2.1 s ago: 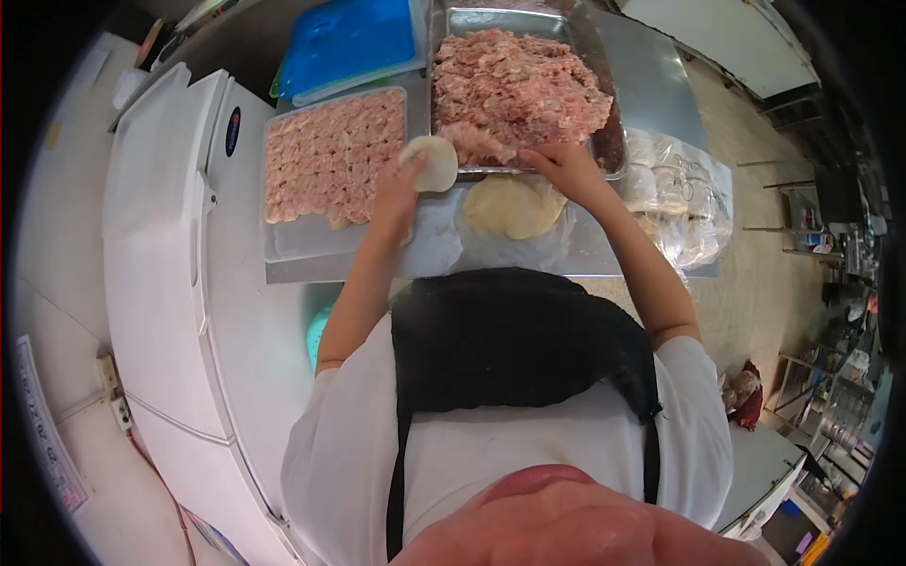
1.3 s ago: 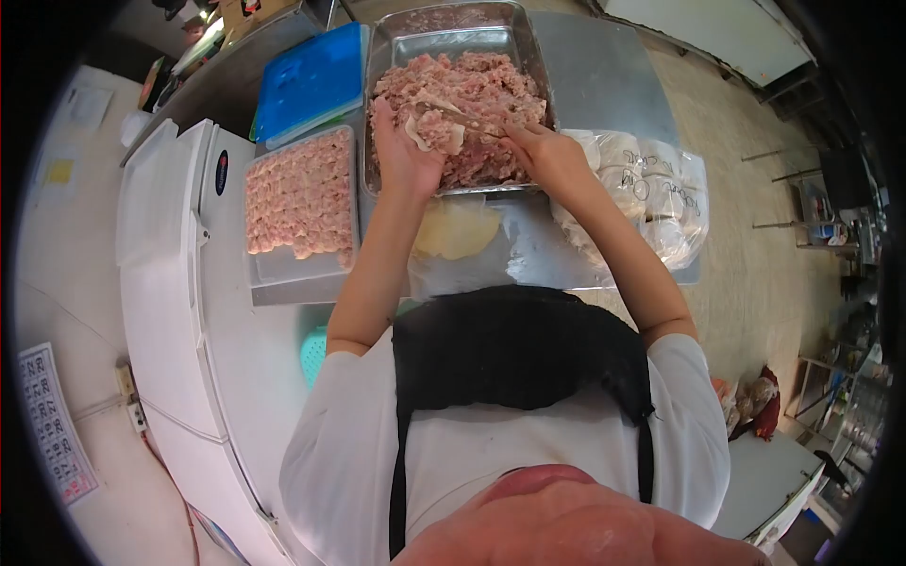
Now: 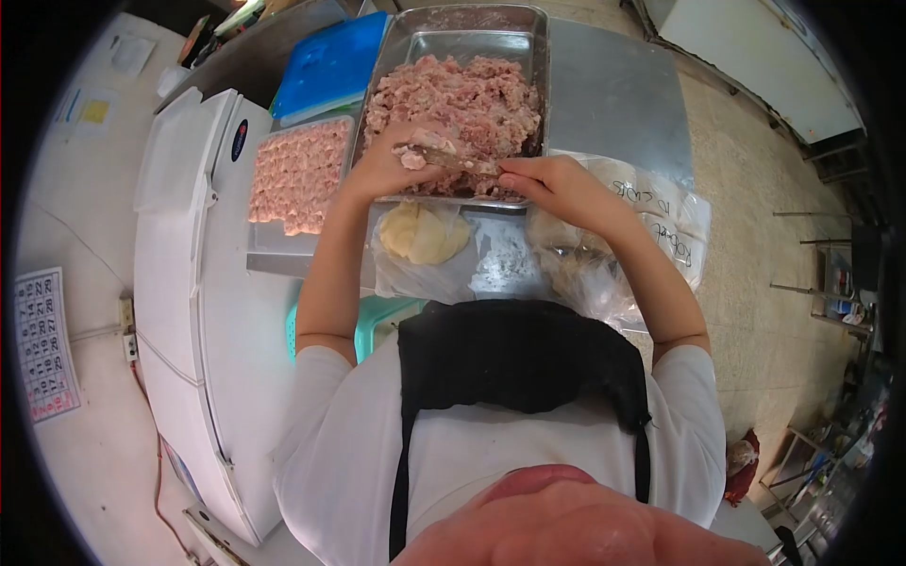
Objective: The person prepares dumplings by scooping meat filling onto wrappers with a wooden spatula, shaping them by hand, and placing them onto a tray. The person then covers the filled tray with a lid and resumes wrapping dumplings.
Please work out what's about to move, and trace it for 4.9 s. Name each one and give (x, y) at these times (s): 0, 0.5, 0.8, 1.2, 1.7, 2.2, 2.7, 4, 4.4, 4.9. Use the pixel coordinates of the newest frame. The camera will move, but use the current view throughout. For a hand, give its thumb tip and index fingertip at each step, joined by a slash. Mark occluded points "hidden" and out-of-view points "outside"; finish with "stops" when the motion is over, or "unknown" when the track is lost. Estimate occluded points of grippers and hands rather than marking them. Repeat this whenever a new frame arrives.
wooden spatula: (464, 164) (500, 141) (461, 161) (493, 148) (370, 187) (311, 205) (388, 216) (516, 190) (492, 196) (495, 192)
round dumpling wrapper with meat filling: (418, 154) (412, 142) (419, 150) (417, 142) (330, 187) (241, 229) (281, 235) hidden hidden hidden
round dumpling wrapper with meat filling: hidden hidden hidden hidden hidden hidden hidden (423, 227) (412, 212) (384, 214)
left hand: (439, 173)/(449, 145) (433, 156)/(427, 133) (437, 167)/(441, 138) (437, 157)/(424, 123) (354, 208)/(348, 180) (252, 242)/(247, 226) (286, 238)/(269, 213) (427, 244)/(423, 229) (393, 206)/(401, 207) (387, 210)/(393, 207)
right hand: (508, 181)/(502, 169) (537, 154)/(535, 141) (512, 178)/(505, 163) (530, 164)/(532, 151) (415, 198)/(420, 176) (337, 230)/(346, 208) (399, 252)/(411, 240) (553, 195)/(555, 196) (504, 204)/(522, 208) (505, 206)/(527, 206)

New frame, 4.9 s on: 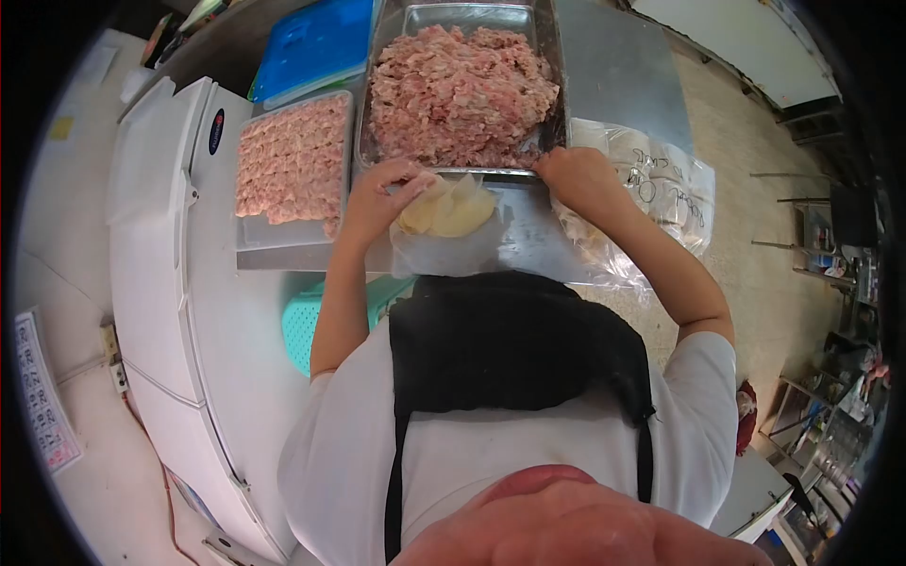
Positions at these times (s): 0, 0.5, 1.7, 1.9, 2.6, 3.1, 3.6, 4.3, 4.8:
wooden spatula: (527, 160) (472, 156) (505, 81) (503, 102) (535, 114) (445, 137) (290, 221) (418, 207) (435, 193)
round dumpling wrapper with meat filling: (419, 185) (363, 159) (425, 82) (451, 96) (457, 101) (394, 135) (262, 212) (258, 220) (251, 224)
left hand: (423, 180)/(427, 177) (345, 148)/(355, 136) (433, 81)/(433, 54) (482, 115)/(482, 48) (485, 116)/(469, 80) (412, 157)/(407, 116) (283, 227)/(277, 201) (265, 229)/(243, 208) (254, 226)/(242, 210)
right hand: (539, 174)/(559, 174) (489, 160)/(506, 167) (542, 108)/(538, 103) (561, 133)/(552, 127) (576, 130)/(573, 118) (505, 158)/(505, 131) (329, 234)/(335, 209) (434, 243)/(444, 227) (453, 229)/(465, 213)

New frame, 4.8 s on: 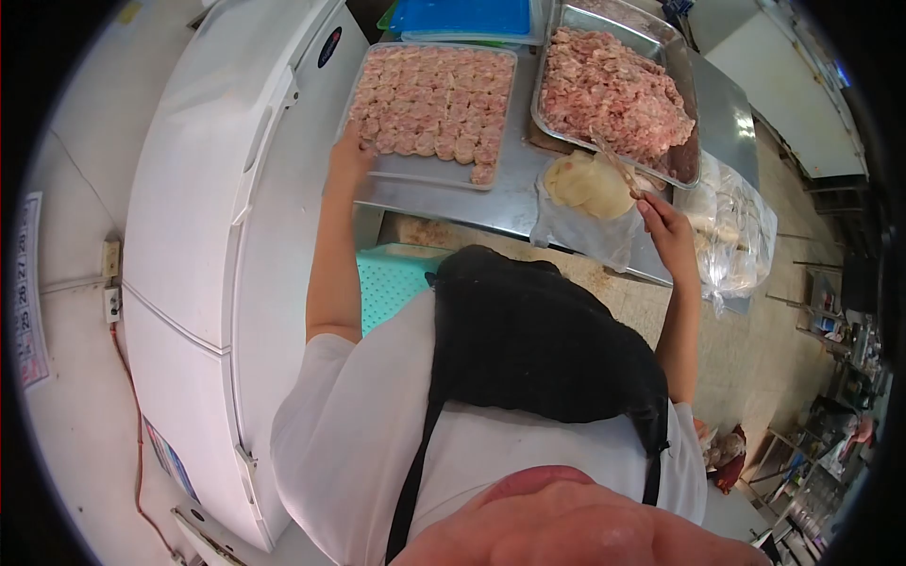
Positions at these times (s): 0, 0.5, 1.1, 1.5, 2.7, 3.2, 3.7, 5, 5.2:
wooden spatula: (623, 171) (654, 159) (684, 175) (684, 170) (613, 128) (651, 117) (670, 116) (714, 137) (689, 140)
round dumpling wrapper with meat filling: hidden hidden (586, 182) hidden (542, 132) (598, 83) (631, 81) (659, 109) (656, 119)
left hand: (370, 148)/(361, 126) (498, 139)/(495, 127) (568, 170)/(564, 161) (601, 129)/(610, 115) (536, 124)/(539, 120) (555, 44)/(592, 54) (616, 42)/(630, 51) (673, 134)/(673, 88) (675, 140)/(672, 105)
right hand: (639, 206)/(639, 196) (680, 181)/(674, 177) (706, 181)/(705, 182) (701, 177)/(698, 178) (630, 133)/(630, 144) (673, 143)/(672, 129) (698, 146)/(693, 135) (741, 166)/(728, 155) (723, 169)/(713, 155)

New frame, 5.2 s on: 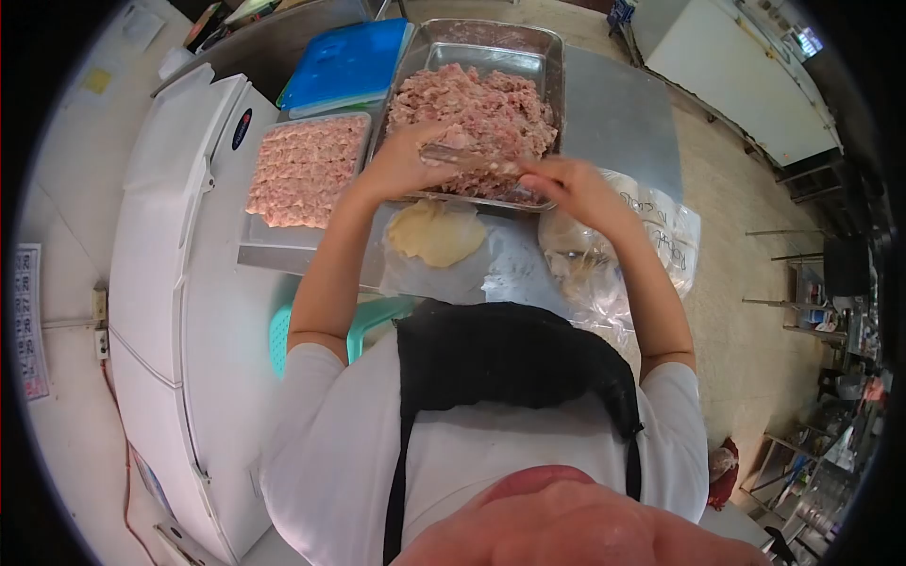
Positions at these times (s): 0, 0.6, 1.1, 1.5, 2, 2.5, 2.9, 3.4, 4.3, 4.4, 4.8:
wooden spatula: (478, 161) (393, 180) (378, 204) (391, 203) (385, 178) (461, 185) hidden hidden (424, 129) (443, 154) (431, 132)
round dumpling wrapper with meat filling: (436, 153) (304, 177) (237, 218) (258, 214) hidden hidden hidden hidden hidden hidden hidden
round dumpling wrapper with meat filling: hidden hidden hidden hidden hidden (424, 224) (417, 221) (387, 205) (386, 106) (379, 117) (398, 117)
left hand: (458, 168)/(456, 130) (324, 197)/(324, 163) (245, 230)/(240, 212) (267, 219)/(252, 199) (328, 202)/(326, 170) (414, 226)/(407, 222) (411, 233)/(409, 230) (370, 191)/(371, 186) (342, 90)/(389, 85) (337, 97)/(385, 93) (362, 85)/(404, 87)
right hand: (531, 180)/(526, 167) (414, 203)/(424, 179) (394, 228)/(405, 217) (410, 235)/(418, 227) (414, 205)/(424, 200) (479, 199)/(482, 199) (467, 191)/(470, 189) (434, 185)/(447, 184) (439, 151)/(445, 146) (455, 161)/(463, 152) (469, 154)/(478, 144)

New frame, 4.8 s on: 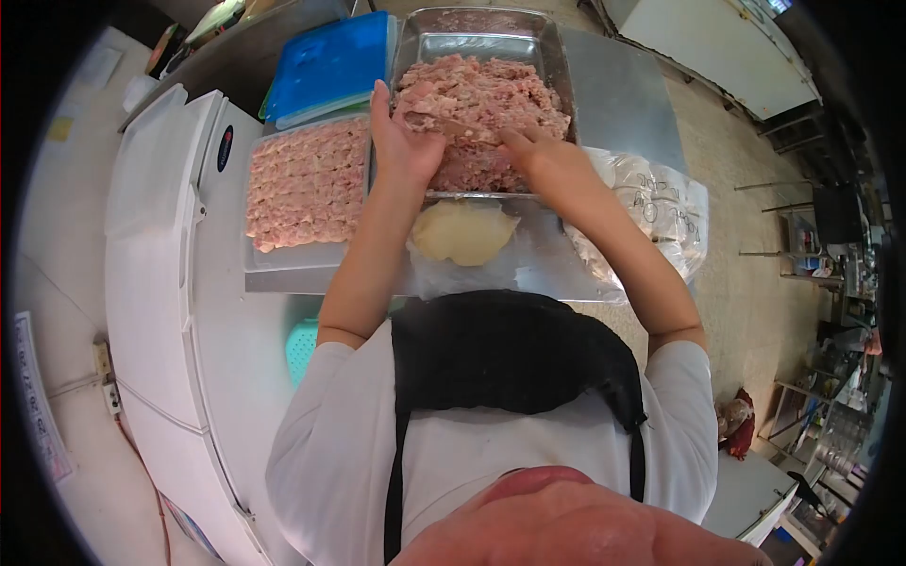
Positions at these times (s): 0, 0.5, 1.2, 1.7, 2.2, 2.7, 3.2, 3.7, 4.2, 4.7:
wooden spatula: (467, 133) (551, 139) (548, 138) (510, 157) (343, 213) (408, 214) (413, 229) (416, 225) (454, 177) (514, 145)
round dumpling wrapper with meat filling: (420, 117) (504, 123) (480, 129) (448, 148) (289, 221) (239, 255) (246, 256) (246, 254) (252, 243) hidden
left hand: (378, 86)/(419, 84) (530, 144)/(532, 102) (510, 148)/(483, 111) (469, 170)/(458, 128) (307, 233)/(299, 203) (245, 259)/(230, 237) (249, 259)/(241, 245) (253, 254)/(242, 241) (254, 247)/(240, 223) (437, 207)/(443, 189)
right hand: (512, 154)/(517, 143) (597, 155)/(587, 161) (590, 145)/(586, 138) (558, 175)/(554, 154) (391, 229)/(395, 203) (428, 246)/(434, 231) (432, 262)/(440, 246) (437, 259)/(443, 244) (494, 209)/(496, 219) (570, 167)/(573, 161)

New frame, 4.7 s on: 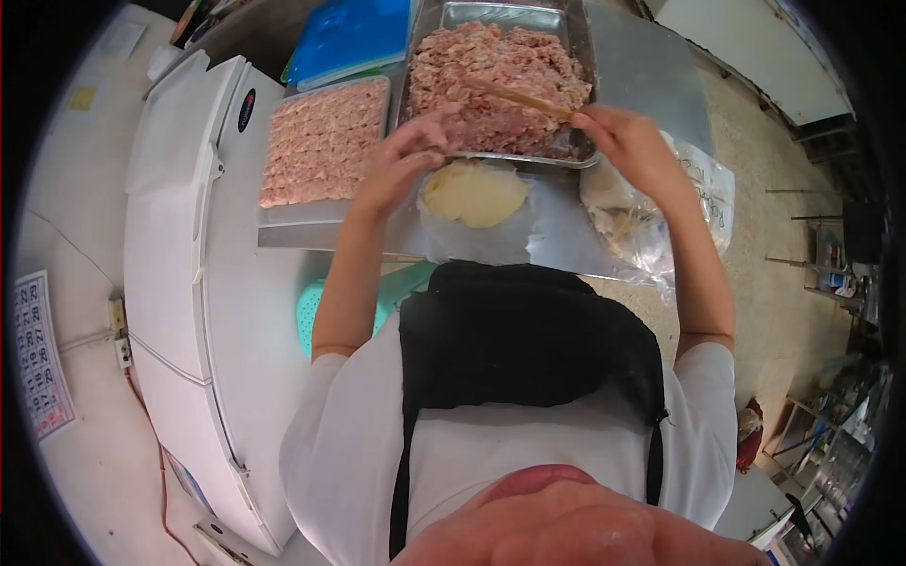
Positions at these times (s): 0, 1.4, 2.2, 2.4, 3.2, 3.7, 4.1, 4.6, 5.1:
wooden spatula: (521, 99) (520, 141) (461, 130) (453, 140) (538, 88) (526, 90) (493, 104) (534, 86) (553, 112)
crumpled pale dumpling wrapper: hidden (454, 183) (459, 183) (467, 180) (558, 191) stops
round dumpling wrapper with meat filling: hidden hidden hidden hidden (474, 104) (469, 88) (448, 96) (459, 71) (517, 97)
left hand: (440, 158)/(446, 140) (463, 198)/(453, 183) (423, 170)/(438, 176) (441, 173)/(450, 174) (466, 95)/(481, 96) (446, 68)/(476, 65) (391, 69)/(446, 67) (432, 49)/(459, 42) (539, 124)/(545, 90)
right hand: (579, 123)/(585, 119) (546, 145)/(551, 148) (490, 131)/(502, 135) (464, 146)/(477, 152) (546, 96)/(526, 113) (533, 102)/(515, 116) (535, 138)/(534, 118) (568, 106)/(565, 97) (610, 141)/(600, 132)

